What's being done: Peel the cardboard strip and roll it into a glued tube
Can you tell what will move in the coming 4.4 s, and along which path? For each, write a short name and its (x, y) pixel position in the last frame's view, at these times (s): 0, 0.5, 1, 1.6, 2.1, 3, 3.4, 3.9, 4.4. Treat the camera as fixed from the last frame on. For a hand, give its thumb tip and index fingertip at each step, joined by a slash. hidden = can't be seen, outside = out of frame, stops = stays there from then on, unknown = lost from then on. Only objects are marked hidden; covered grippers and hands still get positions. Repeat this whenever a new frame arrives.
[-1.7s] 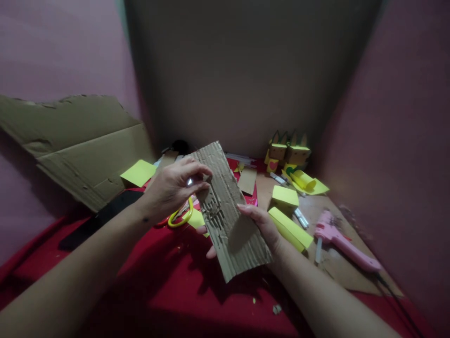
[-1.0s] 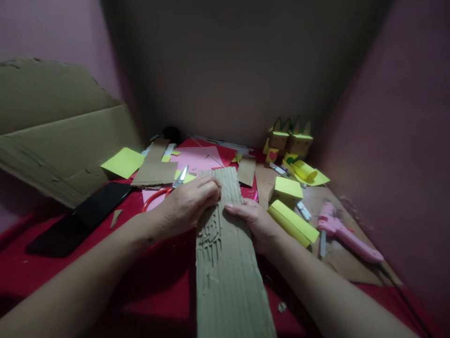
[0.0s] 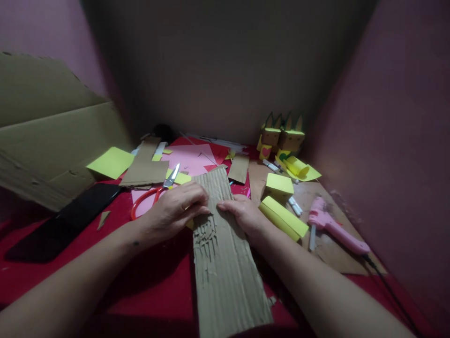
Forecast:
corrugated cardboard strip: (224, 242) (225, 244) (226, 246) (224, 253) (224, 250) (225, 233) (215, 241) (217, 238) (221, 231)
left hand: (209, 205)/(205, 213) (211, 218)/(205, 223) (200, 222)/(196, 222) (204, 222)/(202, 228) (195, 228)/(202, 218) (164, 271)/(153, 247) (215, 225)/(201, 220) (199, 210)/(190, 216) (167, 208)/(169, 206)
right hand: (218, 208)/(215, 209) (216, 212)/(214, 212) (217, 214)/(215, 216) (214, 219)/(212, 221) (214, 217)/(212, 218) (221, 207)/(219, 206) (219, 210)/(214, 203) (224, 204)/(219, 198) (224, 199)/(222, 197)

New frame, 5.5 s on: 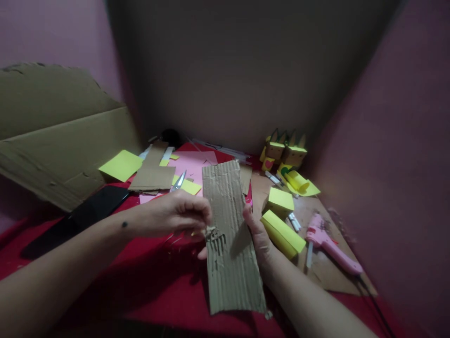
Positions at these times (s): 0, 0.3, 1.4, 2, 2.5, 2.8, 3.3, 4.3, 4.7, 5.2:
corrugated cardboard strip: (229, 233) (230, 234) (228, 236) (224, 238) (222, 224) (218, 225) (217, 224) (216, 223) (215, 221) (221, 226)
left hand: (209, 227)/(205, 235) (216, 231)/(208, 243) (243, 227)/(236, 234) (237, 221)/(234, 227) (225, 209)/(218, 222) (229, 210)/(218, 220) (226, 212)/(220, 220) (227, 216)/(219, 222) (227, 214)/(219, 221) (224, 202)/(218, 213)
right hand: (245, 201)/(208, 222) (248, 195)/(210, 216) (239, 194)/(203, 225) (230, 204)/(218, 210) (222, 210)/(216, 223) (216, 227)/(203, 212) (224, 218)/(220, 191) (220, 222)/(218, 189) (223, 218)/(211, 200) (230, 209)/(220, 210)

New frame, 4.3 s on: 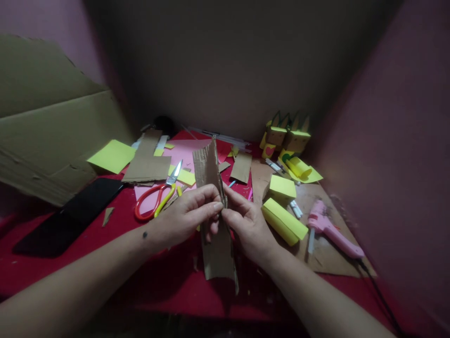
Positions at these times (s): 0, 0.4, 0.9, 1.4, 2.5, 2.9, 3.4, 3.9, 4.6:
corrugated cardboard strip: (214, 214) (214, 212) (219, 216) (222, 198) (186, 165) (202, 178) (205, 179) (207, 187) (206, 187)
left hand: (225, 206)/(218, 213) (226, 204)/(217, 211) (222, 192)/(216, 204) (203, 173)/(190, 165) (205, 174)/(207, 163) (218, 192)/(218, 182) (220, 196)/(222, 185) stops
right hand: (218, 212)/(215, 178) (222, 208)/(209, 190) (229, 199)/(218, 200) (234, 194)/(225, 189) (222, 209)/(221, 191) (232, 196)/(233, 188) (235, 195)/(232, 198) (240, 199)/(235, 208) (233, 198)/(228, 200)

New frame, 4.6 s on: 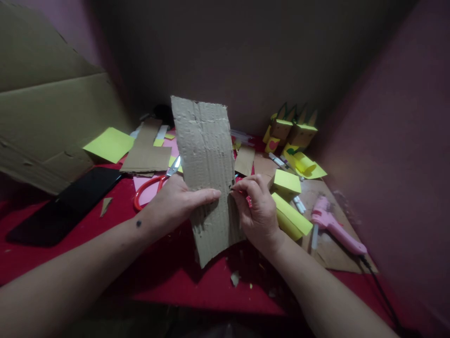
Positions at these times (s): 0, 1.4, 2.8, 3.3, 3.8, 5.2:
corrugated cardboard strip: (210, 178) (179, 151) (197, 165) (199, 164) (198, 165) (193, 154)
left hand: (224, 191)/(226, 180) (200, 160)/(197, 149) (208, 174)/(208, 153) (212, 177)/(213, 158) (212, 177)/(213, 157) (210, 177)/(210, 169)
right hand: (238, 191)/(233, 193) (228, 210)/(228, 216) (230, 208)/(229, 203) (230, 199)/(228, 205) (234, 196)/(226, 202) (236, 196)/(233, 204)

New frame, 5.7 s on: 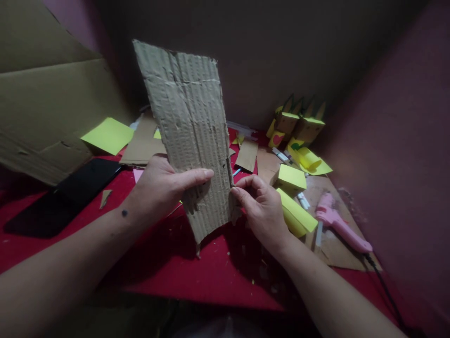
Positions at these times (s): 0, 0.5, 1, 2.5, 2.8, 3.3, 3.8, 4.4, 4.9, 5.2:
corrugated cardboard strip: (195, 145) (196, 150) (191, 146) (182, 142) (170, 130) (174, 131) (212, 171) (218, 177) (223, 177) (223, 179)
left hand: (213, 171)/(215, 164) (213, 172)/(215, 165) (211, 167)/(211, 156) (204, 156)/(201, 146) (194, 147)/(189, 135) (197, 149)/(194, 138) (213, 159)/(210, 152) (231, 200)/(226, 206) (235, 211)/(239, 210) (233, 207)/(232, 217)
right hand: (234, 188)/(237, 193) (239, 190)/(237, 198) (237, 192)/(237, 190) (231, 204)/(225, 212) (214, 225)/(215, 234) (237, 195)/(234, 200) (229, 190)/(230, 195) (231, 192)/(234, 202) (233, 191)/(237, 202) (230, 193)/(234, 206)

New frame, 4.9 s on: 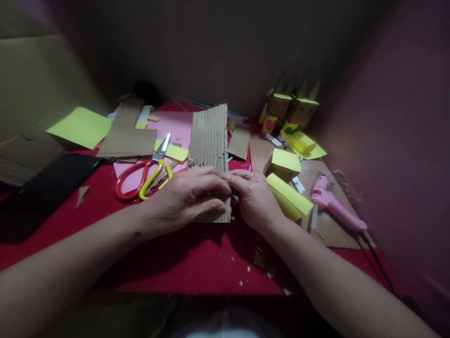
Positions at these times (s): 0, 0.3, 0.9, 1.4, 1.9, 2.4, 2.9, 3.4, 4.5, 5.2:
corrugated cardboard strip: (210, 164) (209, 166) (213, 164) (216, 159) (215, 160) (215, 159) (219, 155) (221, 154) (227, 145) (228, 151)
left hand: (225, 200)/(229, 198) (222, 196)/(222, 206) (207, 205)/(203, 215) (218, 214)/(220, 215) (222, 200)/(221, 212) (222, 205)/(222, 210) (207, 223)/(194, 233) (223, 206)/(222, 211) (221, 200)/(221, 207) (215, 195)/(202, 201)
right hand: (221, 179)/(226, 190) (219, 181)/(224, 194) (220, 177)/(223, 190) (224, 172)/(227, 185) (222, 175)/(227, 190) (223, 174)/(230, 189) (226, 171)/(229, 183) (228, 169)/(234, 183) (231, 168)/(234, 181) (231, 166)/(232, 178)

